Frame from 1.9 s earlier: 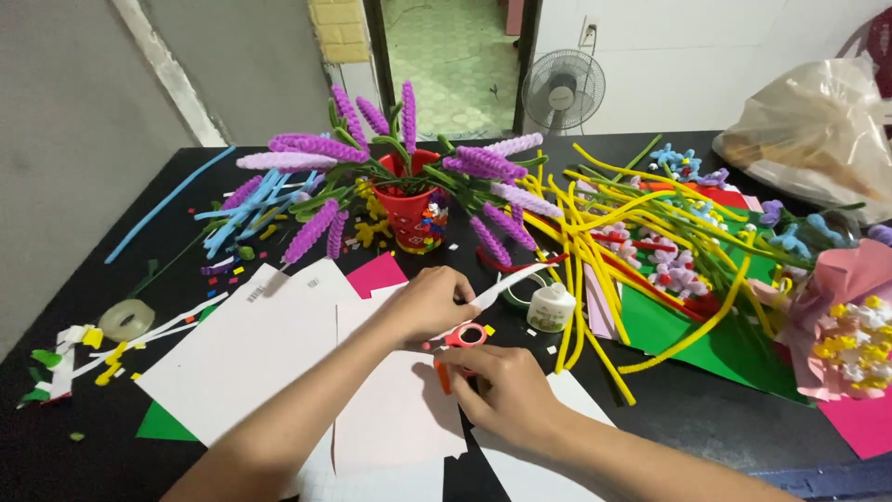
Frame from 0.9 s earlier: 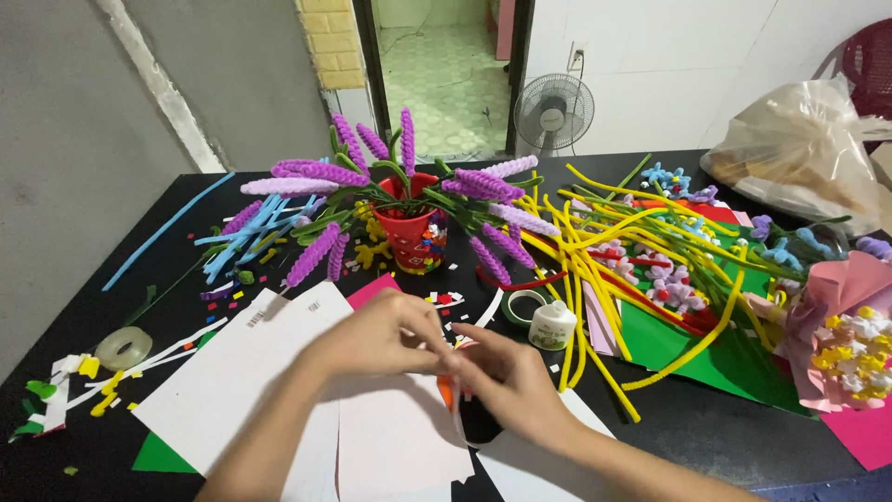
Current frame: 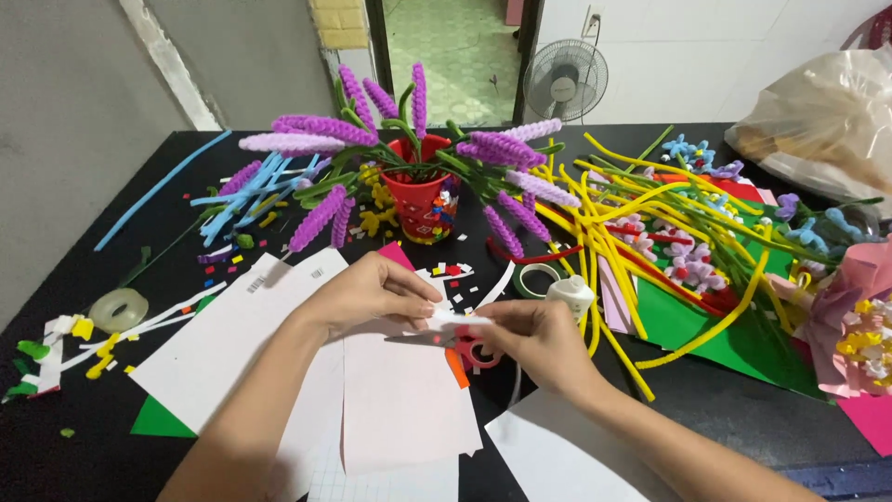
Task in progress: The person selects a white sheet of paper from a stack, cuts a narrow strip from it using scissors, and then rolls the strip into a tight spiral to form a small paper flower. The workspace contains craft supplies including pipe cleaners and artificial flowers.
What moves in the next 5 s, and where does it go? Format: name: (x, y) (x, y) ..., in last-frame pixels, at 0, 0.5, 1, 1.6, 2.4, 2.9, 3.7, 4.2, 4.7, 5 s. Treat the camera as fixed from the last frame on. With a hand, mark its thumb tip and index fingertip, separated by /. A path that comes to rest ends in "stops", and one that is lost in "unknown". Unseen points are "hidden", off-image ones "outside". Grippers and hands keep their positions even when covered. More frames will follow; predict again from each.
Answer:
narrow white paper strip: (460, 321) (494, 325) (481, 335) (483, 323) (478, 307) (488, 319) (493, 306) (498, 319) (486, 302) (492, 316)
left hand: (432, 316)/(440, 298) (475, 320)/(482, 289) (471, 310)/(470, 302) (472, 312)/(485, 272) (480, 327)/(484, 296) (479, 314)/(488, 287) (486, 312)/(490, 288) (480, 320)/(485, 303) (476, 302)/(474, 304) (480, 306)/(470, 313)
right hand: (472, 331)/(475, 318) (484, 309)/(474, 322) (473, 331)/(461, 326) (481, 320)/(472, 333) (468, 329)/(465, 301) (479, 316)/(459, 309) (490, 303)/(471, 313) (487, 307)/(467, 309) (490, 306)/(472, 314) (484, 312)/(477, 298)

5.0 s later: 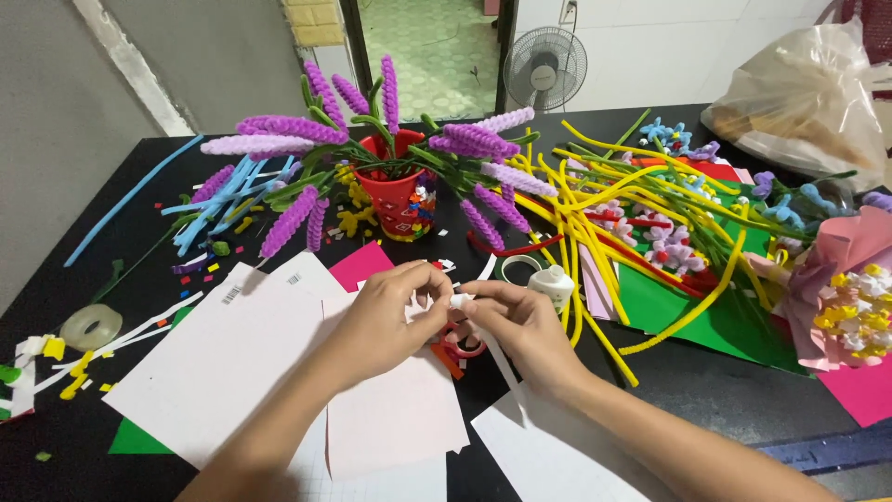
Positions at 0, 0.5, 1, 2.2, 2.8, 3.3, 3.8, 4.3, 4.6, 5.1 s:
left hand: (453, 300)/(444, 308) (445, 306)/(438, 313) (444, 313)/(436, 322) (458, 322)/(465, 315) (449, 315)/(455, 309) (447, 316)/(452, 314) (442, 317)/(452, 317) (454, 317)/(460, 309) (446, 299)/(454, 291) (440, 324)/(446, 288)
right hand: (458, 305)/(452, 292) (453, 316)/(446, 309) (449, 326)/(439, 319) (455, 326)/(443, 337) (453, 314)/(444, 330) (454, 311)/(444, 312) (457, 314)/(443, 312) (453, 323)/(436, 321) (455, 320)/(436, 321) (444, 319)/(442, 308)

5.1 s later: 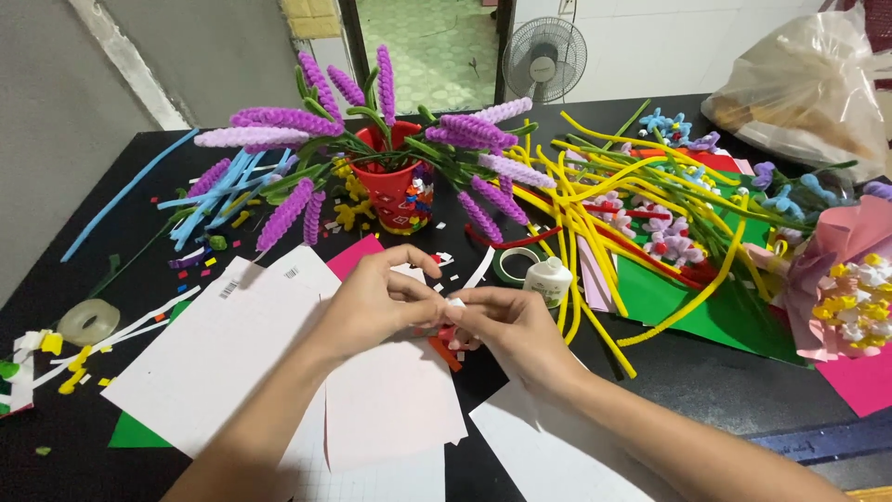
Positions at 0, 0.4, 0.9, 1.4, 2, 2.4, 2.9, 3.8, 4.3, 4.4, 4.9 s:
narrow white paper strip: (454, 304) (452, 303) (458, 307) (454, 306) (459, 307) (457, 309) (458, 304) (470, 353) (433, 320) (438, 310) (457, 306)
left hand: (439, 317)/(445, 282) (446, 311)/(418, 286) (446, 312)/(406, 291) (443, 309)/(415, 295) (449, 307)/(432, 286) (443, 316)/(424, 298) (442, 311)/(436, 282) (463, 337)/(464, 323) (459, 315)/(465, 300) (457, 296)/(465, 288) (460, 316)/(465, 304)
right hand: (443, 312)/(441, 302) (451, 305)/(442, 298) (451, 313)/(442, 298) (454, 303)/(444, 298) (450, 317)/(451, 289) (448, 324)/(454, 303) (451, 304)/(445, 302) (453, 332)/(447, 333) (452, 313)/(441, 311) (456, 308)/(445, 307) (461, 302)/(450, 313)

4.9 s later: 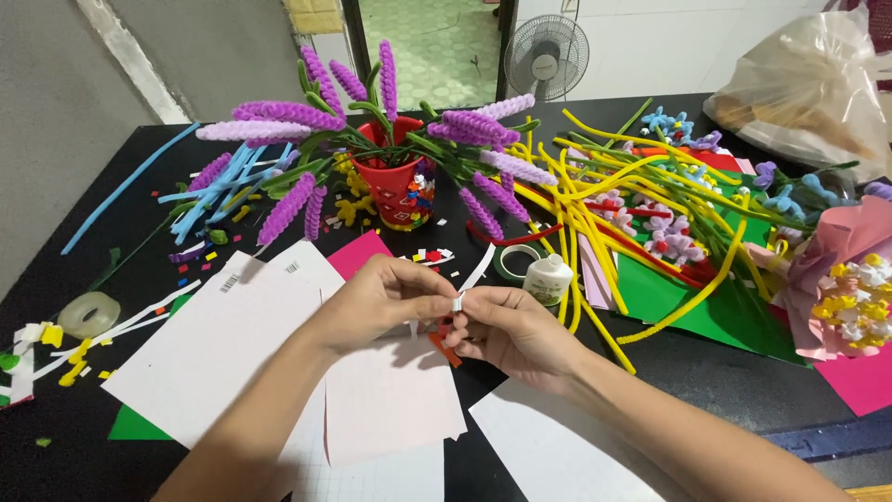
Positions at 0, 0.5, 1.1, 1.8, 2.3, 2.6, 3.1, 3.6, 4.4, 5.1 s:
left hand: (460, 313)/(465, 301) (456, 318)/(454, 301) (446, 311)/(455, 288) (445, 310)/(455, 286) (450, 309)/(458, 287) (461, 333)/(472, 307) (452, 333)/(454, 318) (449, 317)/(456, 302) (449, 318)/(455, 302) (446, 310)/(453, 309)
right hand: (461, 299)/(450, 310) (458, 306)/(448, 308) (460, 303)/(448, 305) (458, 304)/(446, 301) (462, 299)/(450, 297) (456, 318)/(448, 321) (454, 311)/(444, 315) stops

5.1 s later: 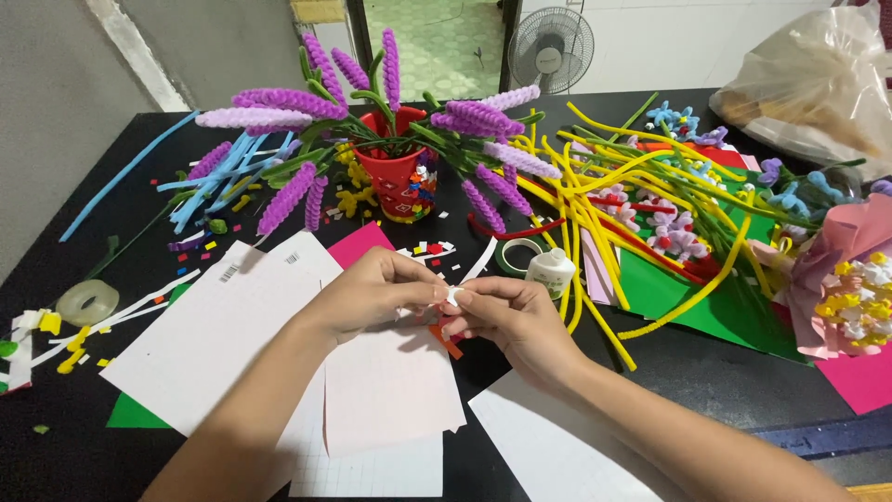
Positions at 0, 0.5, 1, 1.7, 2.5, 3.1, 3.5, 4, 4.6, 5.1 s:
narrow white paper strip: (452, 296) (453, 317) (453, 301) (451, 295) (456, 298) (459, 306) (451, 288) (456, 291) (454, 294) (452, 313)
left hand: (448, 302)/(455, 301) (458, 321)/(464, 316) (451, 315)/(458, 305) (447, 308)/(447, 295) (458, 311)/(466, 303) (470, 321)/(468, 302) (455, 304)/(456, 287) (450, 303)/(459, 290) (451, 309)/(461, 301) (456, 324)/(457, 316)
right hand: (456, 298)/(447, 290) (457, 315)/(445, 308) (458, 294)/(443, 294) (457, 297)/(447, 293) (463, 297)/(450, 295) (466, 305)/(453, 295) (457, 293)/(445, 285) (456, 293)/(448, 283) (458, 295)/(447, 287) (458, 314)/(444, 304)

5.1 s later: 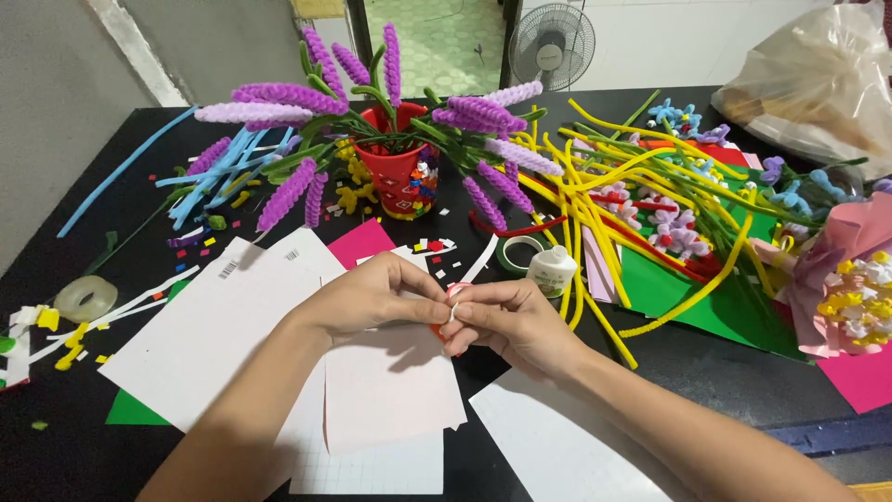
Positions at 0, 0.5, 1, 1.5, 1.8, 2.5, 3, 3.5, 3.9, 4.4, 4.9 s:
narrow white paper strip: (453, 311) (454, 293) (455, 290) (453, 291) (454, 292) (457, 305) (456, 286) (457, 287) (459, 287) (455, 291) (460, 319)
left hand: (457, 321)/(458, 314) (451, 302)/(453, 296) (446, 298)/(454, 291) (444, 298)/(452, 290) (448, 301)/(456, 296) (462, 316)/(463, 299) (451, 300)/(459, 285) (454, 305)/(461, 290) (450, 298)/(458, 283) (450, 310)/(456, 302) (467, 334)/(470, 327)
right hand: (459, 311)/(445, 302) (461, 290)/(442, 285) (459, 289)/(447, 284) (459, 292)/(448, 287) (463, 290)/(454, 288) (463, 305)/(457, 307) (464, 287)/(451, 280) (458, 287)/(452, 278) (458, 289)/(453, 281) (457, 291)/(447, 285) (461, 320)/(446, 319)

